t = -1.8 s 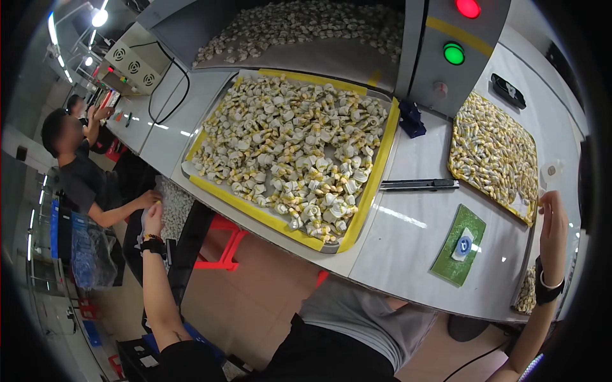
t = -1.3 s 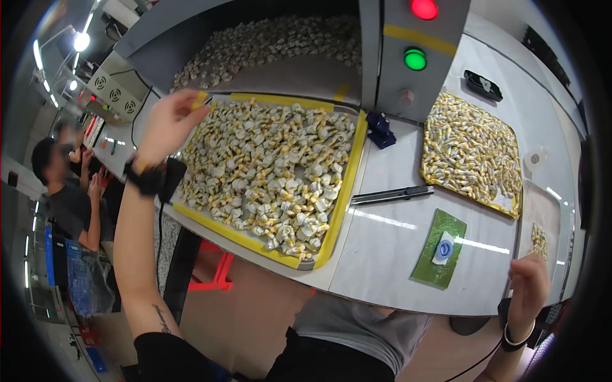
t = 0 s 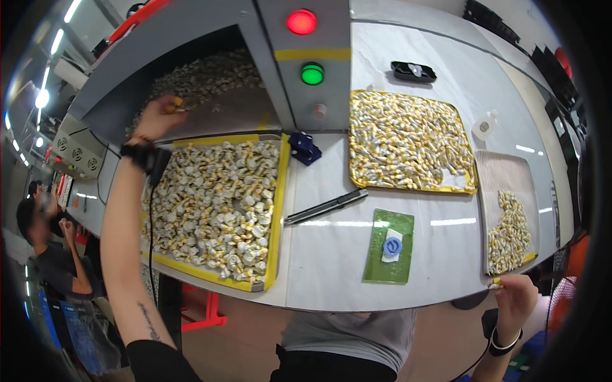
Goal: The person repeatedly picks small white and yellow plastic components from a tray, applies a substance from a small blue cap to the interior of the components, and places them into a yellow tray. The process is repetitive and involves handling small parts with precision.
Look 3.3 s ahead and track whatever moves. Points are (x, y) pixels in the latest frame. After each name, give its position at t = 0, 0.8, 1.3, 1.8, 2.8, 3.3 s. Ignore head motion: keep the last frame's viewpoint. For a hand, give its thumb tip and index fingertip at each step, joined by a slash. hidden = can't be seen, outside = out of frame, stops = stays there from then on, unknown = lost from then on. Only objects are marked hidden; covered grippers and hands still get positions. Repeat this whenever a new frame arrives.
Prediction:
white and yellow plastic figure body: (178, 109) (352, 334) (360, 311) (369, 313) (376, 329) (380, 334)
small white and yellow plastic limb: (494, 286) (399, 243) (388, 247) (396, 318) (385, 314) hidden
left hand: (186, 117)/(183, 109) (355, 345)/(367, 330) (343, 300)/(372, 315) (358, 317)/(382, 311) (370, 312)/(382, 332) (376, 315)/(390, 332)
right hand: (496, 290)/(502, 282) (417, 249)/(412, 244) (403, 253)/(400, 251) (407, 317)/(406, 305) (402, 319)/(393, 312) (397, 317)/(394, 310)

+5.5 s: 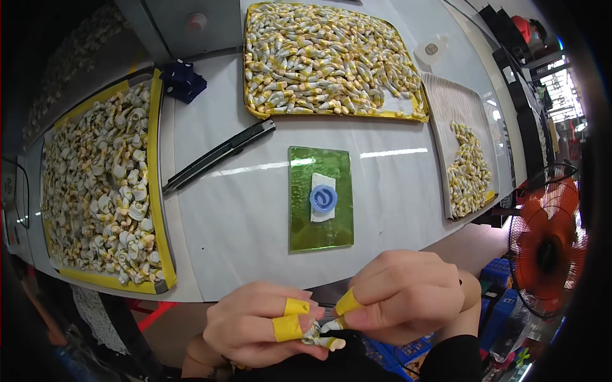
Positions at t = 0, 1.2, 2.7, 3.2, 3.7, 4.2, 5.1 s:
small white and yellow plastic limb: (332, 326) (313, 331) hidden hidden hidden hidden hidden
white and yellow plastic figure body: hidden hidden hidden (294, 368) (295, 335) (310, 316) (321, 335)
small white and yellow plastic limb: hidden hidden (396, 91) (332, 220) (332, 202) (326, 313) hidden
left hand: (324, 352)/(311, 321) (316, 344)/(321, 308) (143, 350)/(141, 281) outside/(310, 360) (273, 352)/(303, 321) (278, 313)/(314, 306) (303, 318)/(331, 314)
right hand: (337, 317)/(355, 316) (341, 335)/(332, 319) (407, 98)/(407, 91) (366, 216)/(354, 212) (350, 204)/(345, 201) (352, 291)/(338, 287) (347, 313)/(331, 308)

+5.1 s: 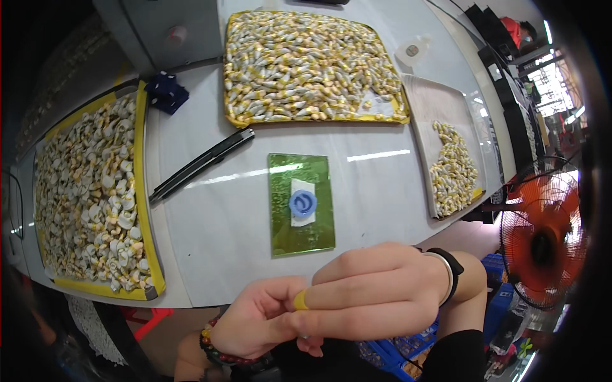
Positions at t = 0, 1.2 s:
white and yellow plastic figure body: (304, 335) (266, 314)
left hand: (284, 319)/(313, 314) (237, 329)/(277, 298)
right hand: (325, 313)/(309, 308) (354, 210)/(350, 203)

